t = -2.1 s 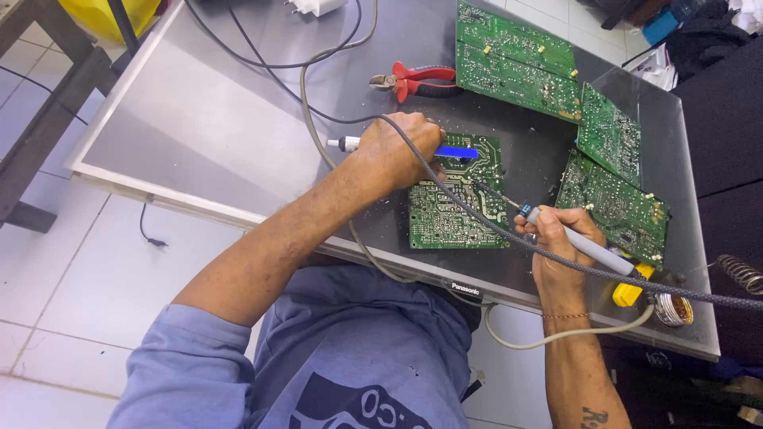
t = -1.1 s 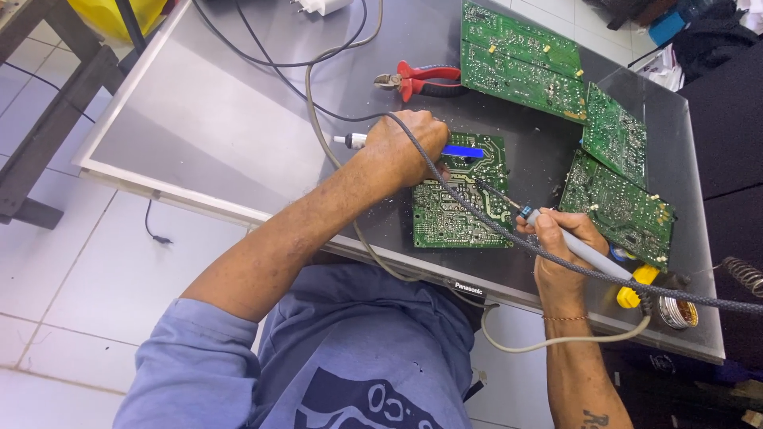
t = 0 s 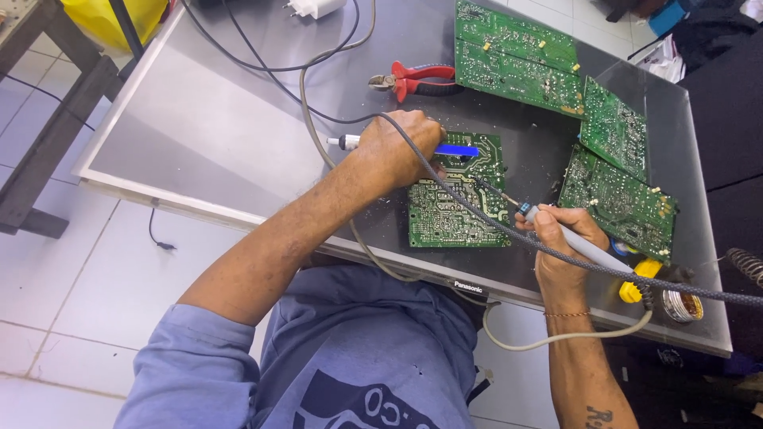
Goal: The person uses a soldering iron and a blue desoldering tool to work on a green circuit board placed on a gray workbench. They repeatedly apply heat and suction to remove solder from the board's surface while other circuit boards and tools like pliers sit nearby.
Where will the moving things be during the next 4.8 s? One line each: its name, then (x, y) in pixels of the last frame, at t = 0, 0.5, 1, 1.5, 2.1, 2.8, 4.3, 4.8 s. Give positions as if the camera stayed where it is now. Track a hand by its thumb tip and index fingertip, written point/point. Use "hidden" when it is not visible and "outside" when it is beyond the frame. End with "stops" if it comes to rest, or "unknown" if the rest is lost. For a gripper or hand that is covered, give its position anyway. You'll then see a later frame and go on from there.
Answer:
gray soldering iron: (569, 236) (578, 205) (575, 202) (576, 203) (574, 203) (575, 208) (550, 246) (590, 216)
left hand: (433, 171)/(426, 150) (431, 173)/(443, 134) (433, 173)/(441, 131) (434, 171)/(442, 132) (435, 168)/(446, 131) (437, 166)/(445, 130) (443, 176)/(426, 155) (438, 170)/(425, 138)
right hand: (541, 208)/(541, 207) (545, 191)/(542, 192) (544, 191)/(543, 190) (545, 190)/(543, 191) (545, 190)/(540, 190) (547, 194)/(543, 194) (527, 208)/(533, 210) (563, 192)/(560, 199)

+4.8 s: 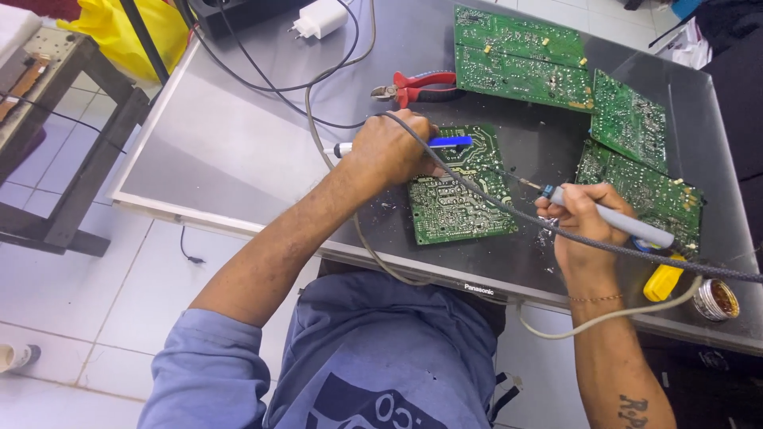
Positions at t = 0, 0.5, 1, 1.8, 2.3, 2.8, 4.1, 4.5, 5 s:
gray soldering iron: (598, 212) (588, 200) (570, 208) (576, 207) (563, 222) stops
blue and silver desoldering pump: (405, 145) (407, 144) (449, 96) (464, 76) (456, 77) (463, 83) (460, 91) (453, 95) (444, 99)
left hand: (441, 174)/(427, 144) (442, 168)/(434, 132) (500, 85)/(478, 106) (494, 65)/(482, 62) (483, 64)/(472, 59) (485, 12)/(478, 93) (483, 84)/(469, 76) (475, 87)/(461, 78) (460, 83)/(450, 81)
right hand: (569, 189)/(567, 196) (558, 179)/(557, 185) (539, 185)/(537, 189) (546, 185)/(544, 189) (533, 200)/(535, 197) stops

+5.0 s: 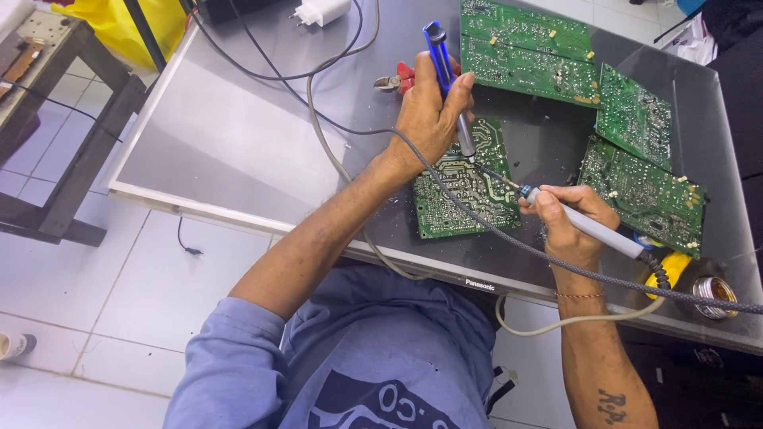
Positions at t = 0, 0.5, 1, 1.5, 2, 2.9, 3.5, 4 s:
blue and silver desoldering pump: (451, 91) (414, 84) (413, 115) (417, 113) (417, 111) stops
left hand: (468, 75)/(458, 72) (471, 83)/(433, 72) (449, 126)/(420, 114) (441, 126)/(429, 109) (443, 127)/(432, 109) (452, 126)/(425, 114) stops

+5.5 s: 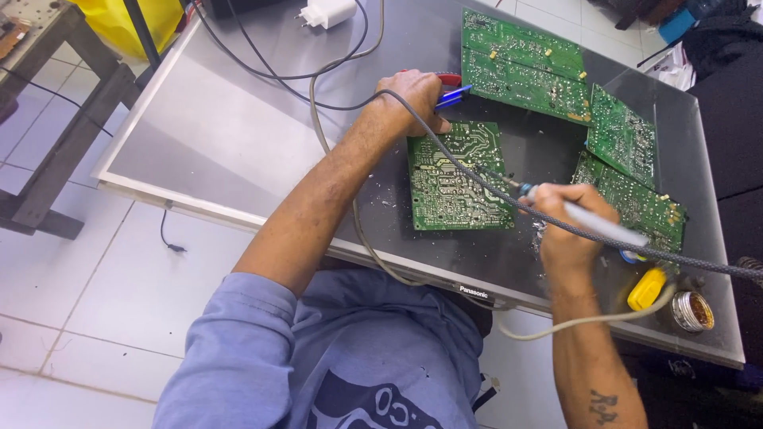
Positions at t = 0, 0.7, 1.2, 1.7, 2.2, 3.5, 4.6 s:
gray soldering iron: (570, 210) (580, 180) (575, 183) (527, 239) (519, 242) (575, 193) (574, 189)
right hand: (543, 187)/(543, 189) (548, 170)/(548, 171) (545, 172)/(545, 175) (500, 207)/(508, 209) (497, 212)/(504, 216) (546, 174)/(546, 182) (545, 170)/(547, 184)

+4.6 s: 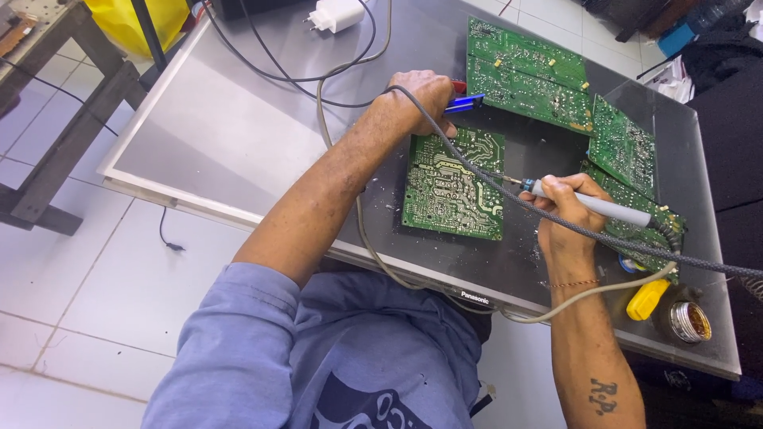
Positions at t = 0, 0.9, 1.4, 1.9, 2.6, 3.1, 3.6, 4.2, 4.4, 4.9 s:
gray soldering iron: (577, 198) (573, 207) (572, 209) (571, 207) (572, 210) (571, 208) (572, 209) (573, 210) (573, 209) (587, 211)
blue and silver desoldering pump: (427, 111) (426, 109) (458, 66) (480, 68) (514, 74) (498, 64) (493, 81) (482, 94) (478, 98) (438, 73)
left hand: (456, 137)/(434, 113) (455, 136)/(432, 112) (513, 57)/(469, 70) (525, 29)/(510, 37) (552, 8)/(508, 91) (536, 38)/(532, 18) (522, 85)/(502, 59) (507, 97)/(492, 72) (503, 102)/(486, 83) (448, 46)/(438, 41)
right hand: (548, 179)/(550, 192) (543, 186)/(543, 192) (543, 187)/(542, 194) (543, 186)/(542, 194) (543, 186)/(541, 196) (542, 185)/(540, 193) (543, 188)/(540, 196) (544, 187)/(541, 194) (544, 188)/(541, 194) (561, 189)/(558, 195)

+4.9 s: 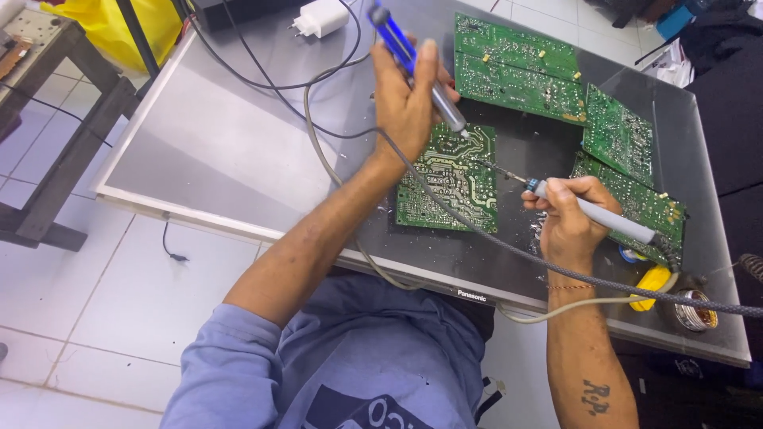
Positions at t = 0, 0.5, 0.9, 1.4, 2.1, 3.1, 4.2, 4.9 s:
gray soldering iron: (579, 204) (562, 204) (562, 200) (555, 207) (560, 201) (566, 200) (559, 200) (559, 198)
blue and silver desoldering pump: (420, 74) (426, 125) stops
left hand: (427, 47)/(418, 42) (445, 141)/(439, 115) stops
right hand: (553, 183)/(550, 189) (530, 182)/(533, 188) (533, 178)/(534, 186) (523, 183)/(526, 191) (532, 176)/(533, 186) stops

